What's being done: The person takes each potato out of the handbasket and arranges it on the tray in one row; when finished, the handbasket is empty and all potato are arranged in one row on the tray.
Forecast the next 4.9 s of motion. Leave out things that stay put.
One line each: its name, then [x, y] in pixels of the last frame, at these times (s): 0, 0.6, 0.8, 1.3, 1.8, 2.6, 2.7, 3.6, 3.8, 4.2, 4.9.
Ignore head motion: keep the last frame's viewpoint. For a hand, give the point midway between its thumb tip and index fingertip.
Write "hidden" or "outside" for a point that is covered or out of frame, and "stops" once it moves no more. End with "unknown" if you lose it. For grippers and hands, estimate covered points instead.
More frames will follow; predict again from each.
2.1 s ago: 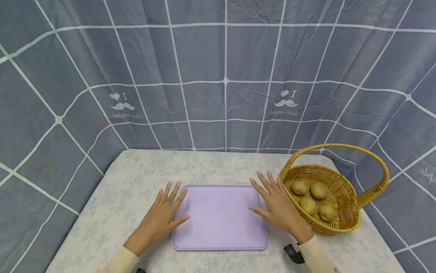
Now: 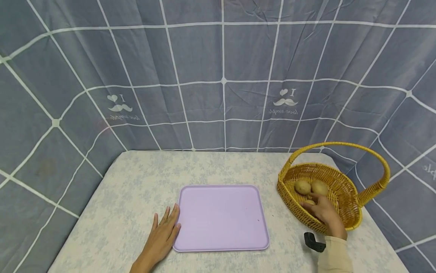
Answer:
yellow oval potato: hidden [309, 202] [314, 193] [266, 173] [197, 203] [190, 205] stops
right hand: [303, 198] [305, 195] [312, 185] [263, 167] [189, 199] [182, 203] [182, 204] [291, 168] [316, 163] [318, 165] [296, 176]

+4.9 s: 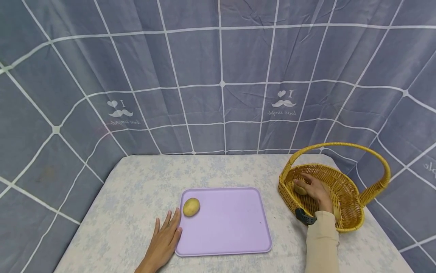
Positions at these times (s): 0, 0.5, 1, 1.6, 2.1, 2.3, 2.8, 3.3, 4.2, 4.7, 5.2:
round potato with a dark spot: [300, 187] [300, 187] [317, 173] [254, 175] [212, 206] stops
right hand: [297, 177] [299, 183] [317, 169] [253, 173] [207, 203] [204, 205] [201, 205] [213, 192] [329, 163] [322, 177] [318, 183]

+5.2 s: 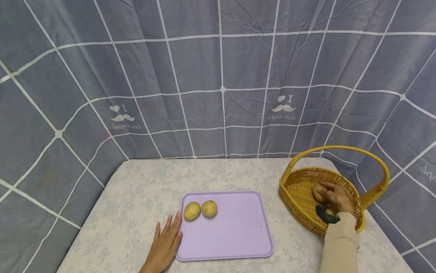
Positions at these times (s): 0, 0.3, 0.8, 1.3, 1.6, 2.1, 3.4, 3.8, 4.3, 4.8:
large brownish potato: [320, 193] [320, 192] [335, 172] [291, 163] [246, 188] [232, 209] stops
right hand: [318, 186] [320, 185] [337, 168] [295, 160] [245, 184] [226, 205] [264, 184] [328, 174] [334, 185] [326, 197]

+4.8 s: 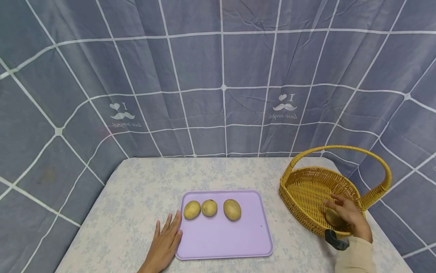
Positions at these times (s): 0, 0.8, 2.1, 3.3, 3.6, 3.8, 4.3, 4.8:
small round potato: [332, 217] [330, 216] [332, 194] [260, 181] [249, 196] [249, 203] [251, 208] [252, 207]
right hand: [327, 197] [324, 209] [332, 191] [260, 179] [247, 194] [246, 200] [248, 205] [247, 203]

